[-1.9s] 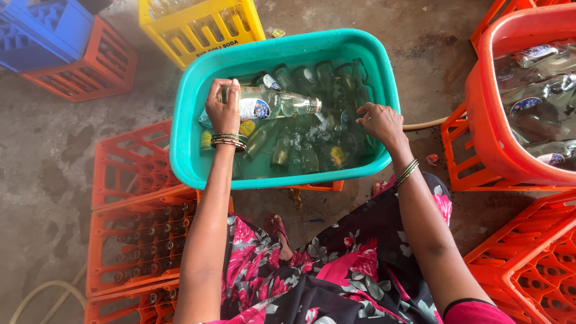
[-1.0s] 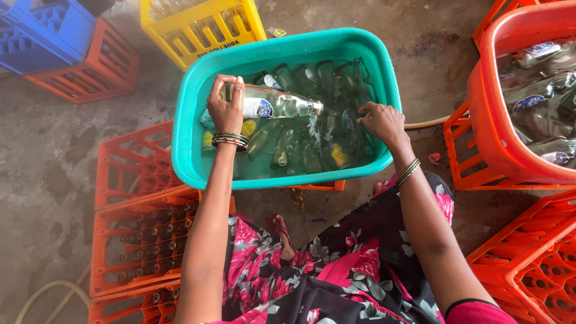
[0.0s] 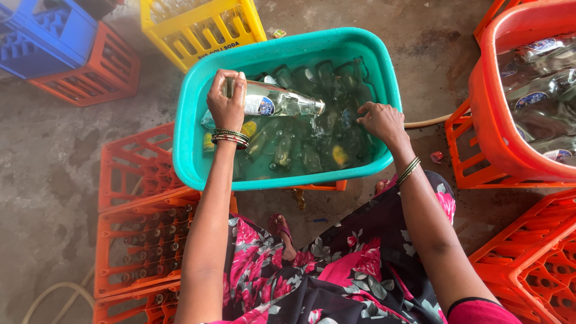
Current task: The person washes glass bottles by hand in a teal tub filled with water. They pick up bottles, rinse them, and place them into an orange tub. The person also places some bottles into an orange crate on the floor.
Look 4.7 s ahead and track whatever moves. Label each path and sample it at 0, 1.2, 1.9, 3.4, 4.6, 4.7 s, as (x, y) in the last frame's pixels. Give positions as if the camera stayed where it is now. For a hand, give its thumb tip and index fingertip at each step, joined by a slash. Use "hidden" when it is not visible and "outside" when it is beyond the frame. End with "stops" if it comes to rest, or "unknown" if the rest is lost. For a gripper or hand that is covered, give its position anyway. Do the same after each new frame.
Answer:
clear glass bottle with blue and white label: (271, 101) (287, 125) (299, 128) (295, 113) (326, 86) (324, 89)
left hand: (242, 74)/(237, 80) (252, 108)/(255, 111) (262, 130)/(271, 127) (267, 99)/(267, 103) (307, 59)/(295, 66) (306, 59)/(293, 67)
right hand: (359, 121)/(362, 112) (328, 134)/(322, 110) (330, 121)/(324, 103) (341, 118)/(334, 100) (366, 102)/(362, 80) (359, 105)/(357, 82)

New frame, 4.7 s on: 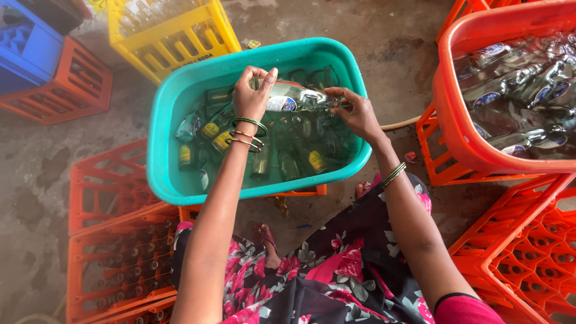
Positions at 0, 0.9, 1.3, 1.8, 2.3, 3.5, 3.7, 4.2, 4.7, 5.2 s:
clear glass bottle with blue and white label: (297, 97) (261, 142) (253, 145) (248, 132) (253, 128) (275, 123) (277, 140) (290, 126) (251, 133) (249, 130)
left hand: (277, 69)/(265, 77) (257, 129)/(273, 134) (234, 125)/(254, 124) (228, 120)/(245, 118) (268, 127)/(256, 121) (279, 148)/(258, 131) (281, 151)/(266, 129) (279, 146)/(268, 124) (258, 128)/(258, 126) (262, 132)/(247, 122)
right hand: (332, 111)/(328, 90) (314, 90)/(306, 95) (296, 102)/(291, 97) (234, 138)/(236, 114) (305, 95)/(298, 95) (295, 103)/(285, 108) (261, 120)/(273, 119) (307, 91)/(304, 107) (288, 113)/(282, 106) (278, 113)/(276, 106)

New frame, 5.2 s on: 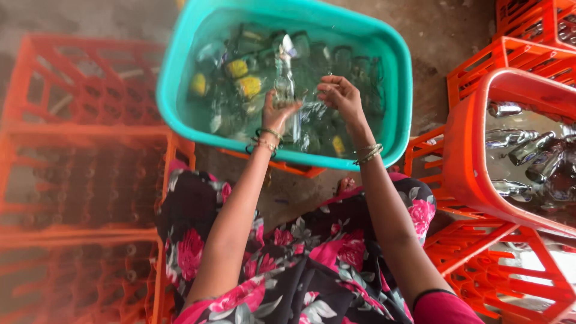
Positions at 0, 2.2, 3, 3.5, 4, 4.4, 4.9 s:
clear glass bottle with blue and white label: (284, 88) hidden hidden (111, 283) (109, 276) hidden hidden
right hand: (324, 84)/(322, 75) (342, 120)/(339, 112) (335, 113)/(331, 109) (277, 104)/(264, 88) (276, 102)/(268, 89) (281, 111)/(278, 95) (323, 67)/(325, 51)

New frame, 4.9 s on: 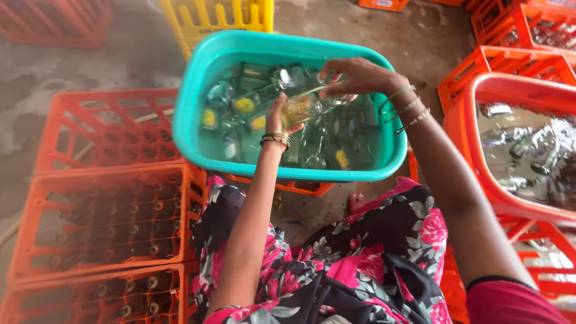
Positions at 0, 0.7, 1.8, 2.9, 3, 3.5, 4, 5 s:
clear glass bottle with yellow label: (309, 106) (367, 119) (396, 117) (405, 103) (405, 103) (412, 101) (421, 104) (308, 139)
left hand: (281, 91)/(289, 93) (345, 98)/(340, 110) (396, 92)/(383, 94) (407, 79)/(392, 77) (408, 79)/(393, 76) (420, 78)/(404, 74) (438, 86)/(424, 75) (300, 154)/(292, 126)
right hand: (326, 97)/(326, 82) (419, 112)/(402, 110) (440, 121)/(442, 111) (434, 130)/(438, 115) (434, 129)/(439, 114) (435, 126)/(438, 113) (429, 128)/(433, 111) (334, 152)/(335, 135)

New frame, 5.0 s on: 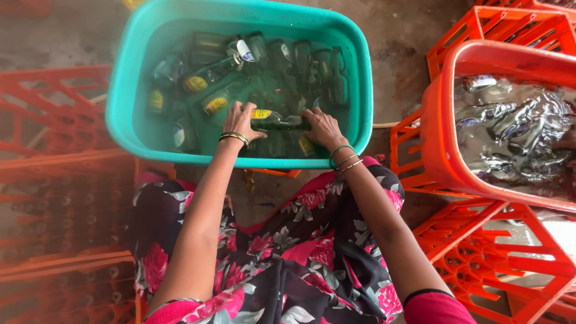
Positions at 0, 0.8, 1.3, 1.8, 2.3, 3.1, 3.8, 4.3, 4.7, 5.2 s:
clear glass bottle with yellow label: (274, 119) (278, 113) (282, 114) (281, 113) (281, 106) (285, 71) (310, 100) (354, 95) (364, 85) (375, 72)
left hand: (265, 135)/(254, 105) (261, 123)/(248, 94) (260, 124)/(254, 115) (260, 125)/(254, 116) (262, 123)/(256, 113) (236, 62)/(248, 68) (278, 83)/(289, 99) (336, 68)/(325, 78) (354, 54)/(338, 61) (373, 42)/(350, 41)
right hand: (302, 132)/(302, 114) (300, 142)/(306, 113) (301, 144)/(309, 121) (302, 146)/(304, 114) (303, 126)/(300, 104) (327, 59)/(322, 64) (358, 83)/(352, 85) (436, 103)/(431, 102) (436, 107)/(431, 105) (427, 104)/(423, 101)

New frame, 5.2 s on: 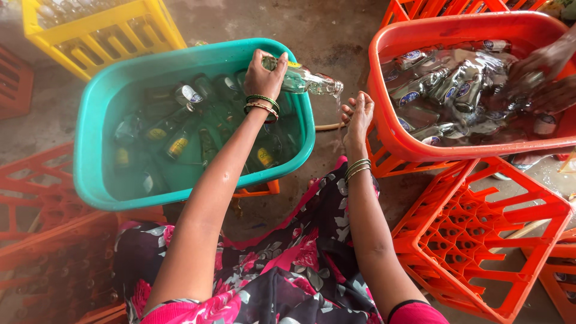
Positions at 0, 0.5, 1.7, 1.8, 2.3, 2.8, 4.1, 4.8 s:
clear glass bottle with yellow label: (301, 78) (254, 97) (214, 142) (214, 147) (218, 154) (211, 152) (213, 125) (224, 140)
left hand: (287, 53)/(269, 58) (242, 100)/(225, 84) (209, 165)/(195, 129) (207, 171)/(197, 135) (210, 177)/(200, 151) (200, 176)/(184, 149) (194, 132)/(178, 117) (200, 123)/(197, 135)
right hand: (362, 92)/(361, 90) (286, 101)/(286, 91) (235, 121)/(235, 112) (233, 132)/(229, 118) (237, 151)/(235, 130) (228, 151)/(226, 126) (253, 125)/(251, 110) (255, 151)/(265, 139)

